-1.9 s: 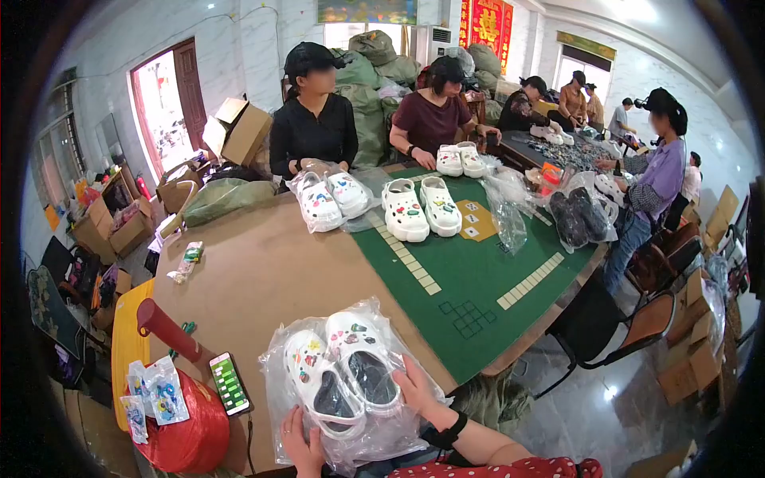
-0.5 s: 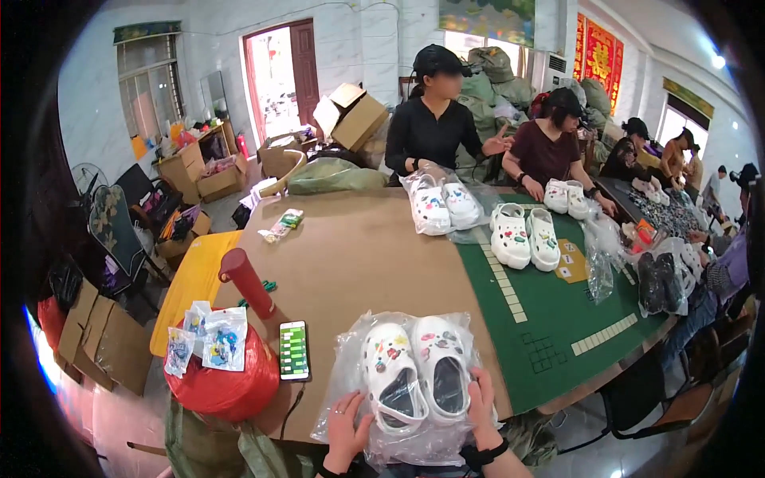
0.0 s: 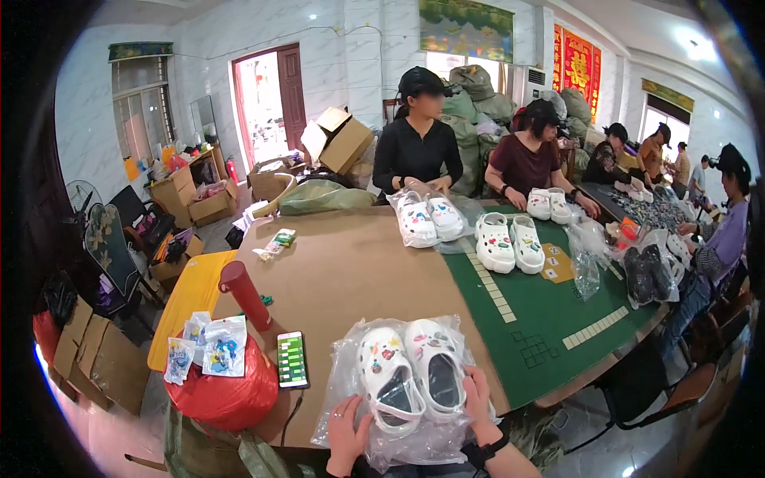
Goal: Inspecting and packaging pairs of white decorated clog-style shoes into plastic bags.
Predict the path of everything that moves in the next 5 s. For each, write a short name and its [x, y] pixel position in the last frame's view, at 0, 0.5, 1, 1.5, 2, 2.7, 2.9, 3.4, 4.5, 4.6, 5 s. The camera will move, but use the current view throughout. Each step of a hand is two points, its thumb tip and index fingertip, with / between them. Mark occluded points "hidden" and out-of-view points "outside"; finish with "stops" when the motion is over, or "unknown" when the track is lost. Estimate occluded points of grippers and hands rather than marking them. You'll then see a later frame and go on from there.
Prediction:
left hand: [371, 417]/[359, 400] [369, 409]/[358, 394] [371, 418]/[360, 402] [365, 404]/[353, 390] [391, 426]/[355, 392] [393, 444]/[344, 396] [384, 441]/[338, 395] [380, 425]/[347, 386] [383, 414]/[347, 382] [385, 413]/[349, 382] [386, 426]/[348, 383]
right hand: [465, 382]/[463, 372] [465, 371]/[461, 366] [468, 380]/[463, 374] [452, 385]/[458, 361] [453, 408]/[465, 373] [447, 424]/[465, 381] [442, 420]/[467, 375] [450, 407]/[462, 366] [461, 395]/[460, 362] [468, 380]/[460, 359] [449, 413]/[461, 364]

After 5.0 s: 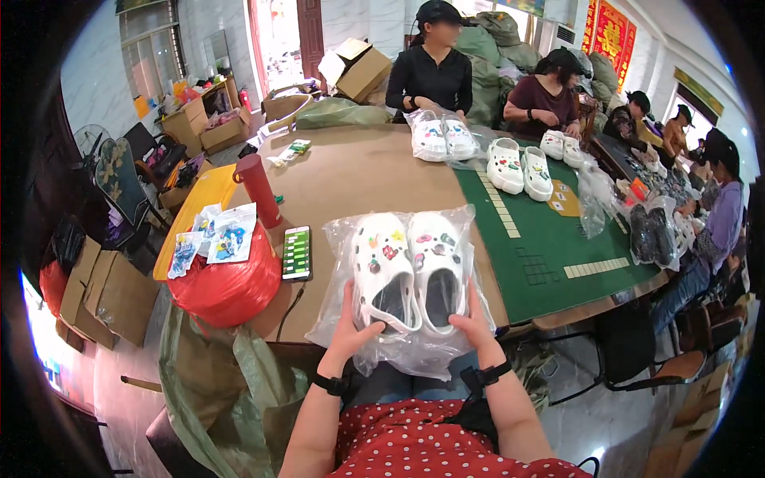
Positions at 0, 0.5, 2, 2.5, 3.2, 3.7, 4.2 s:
bagged pair of white decorated clogs: [410, 274] [409, 273] [409, 285] [409, 286] [414, 289] stops
left hand: [384, 326]/[351, 281] [383, 335]/[345, 283] [363, 319]/[352, 287] [365, 323]/[351, 289] [362, 327]/[352, 301] [366, 325]/[353, 297] [369, 324]/[357, 297]
right hand: [448, 319]/[464, 273] [450, 324]/[464, 273] [470, 287]/[454, 277] stops

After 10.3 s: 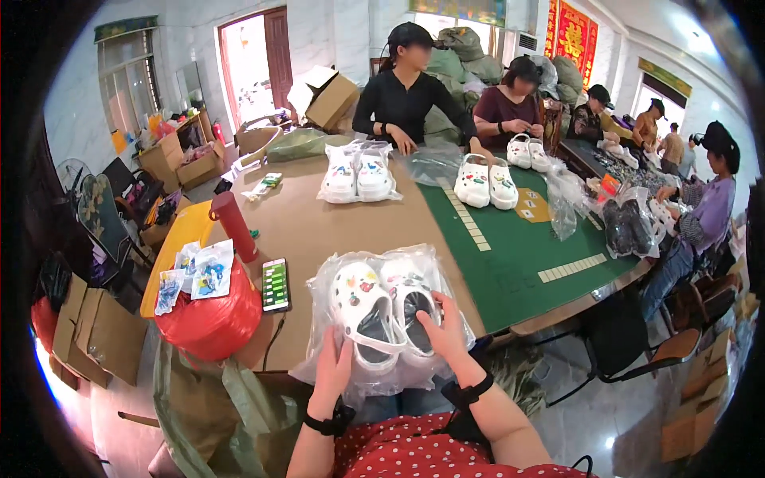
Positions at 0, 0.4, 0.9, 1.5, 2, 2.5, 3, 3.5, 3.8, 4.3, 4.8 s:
left hand: [347, 343]/[332, 326] [345, 341]/[326, 319] [364, 335]/[332, 315] [365, 360]/[332, 330] [366, 358]/[333, 328] [366, 354]/[334, 325] [361, 347]/[334, 319] [360, 341]/[333, 315] [360, 342]/[334, 315] [357, 346]/[332, 316] [357, 349]/[330, 318]
right hand: [419, 314]/[435, 293] [420, 314]/[434, 294] [419, 317]/[443, 297] [425, 340]/[444, 307] [424, 337]/[442, 306] [424, 332]/[441, 304] [421, 328]/[439, 302] [418, 323]/[438, 299] [419, 323]/[438, 297] [419, 326]/[437, 299] [419, 331]/[439, 300]

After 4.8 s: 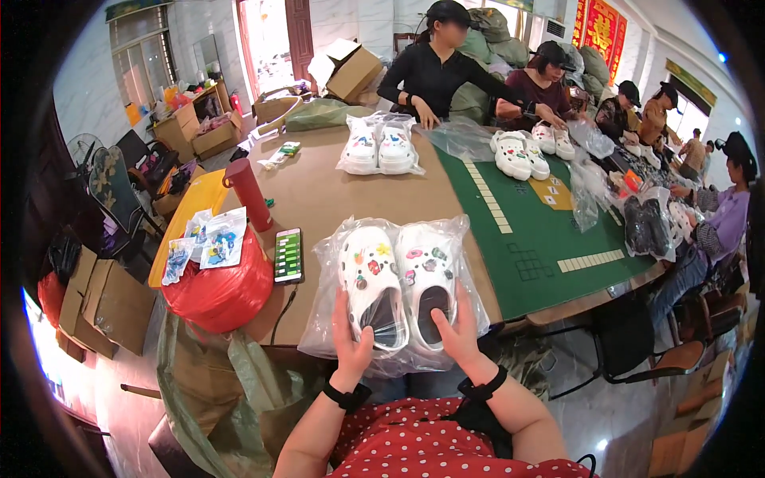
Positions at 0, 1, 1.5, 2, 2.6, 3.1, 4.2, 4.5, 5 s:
left hand: [369, 328]/[343, 294] [367, 308]/[347, 284] [330, 302]/[339, 288] [337, 309]/[340, 289] [348, 313]/[339, 290] [347, 313]/[338, 291] [362, 325]/[342, 289] stops
right hand: [434, 312]/[457, 282] [447, 286]/[449, 274] [464, 282]/[443, 278] [467, 286]/[447, 279] [467, 292]/[452, 280] [464, 303]/[456, 288] [456, 305]/[452, 282] [448, 313]/[451, 283] [447, 312]/[449, 283]

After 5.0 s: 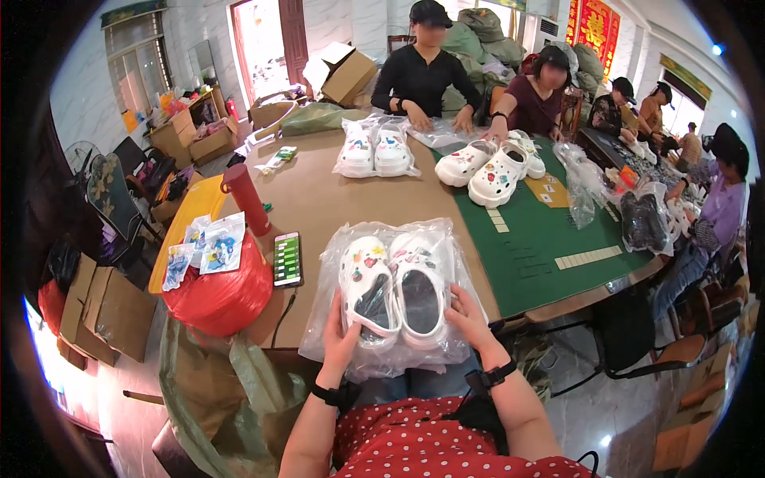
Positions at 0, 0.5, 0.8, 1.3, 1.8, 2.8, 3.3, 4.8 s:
bagged pair of white decorated clogs: [396, 289] [398, 279] [375, 268] [214, 388] [236, 417] hidden hidden hidden
loose pair of white decorated clogs: [480, 173] [480, 173] [480, 173] [480, 173] [480, 173] [480, 173] [480, 173] [430, 206]
large green woven sack: [227, 404] [227, 404] [227, 404] [227, 404] [227, 404] [221, 405] [206, 392] [223, 383]
left hand: [359, 324]/[340, 293] [379, 328]/[353, 286] [368, 329]/[321, 280] [227, 430]/[215, 399] [215, 422]/[226, 412] [262, 425]/[261, 438] [331, 381]/[311, 337] [405, 358]/[395, 326]
right hand: [445, 312]/[446, 284] [444, 308]/[455, 270] [446, 315]/[456, 253] [331, 430]/[281, 368] [306, 428]/[279, 429] [312, 448]/[294, 445] [332, 384]/[321, 375] [436, 191]/[445, 172]

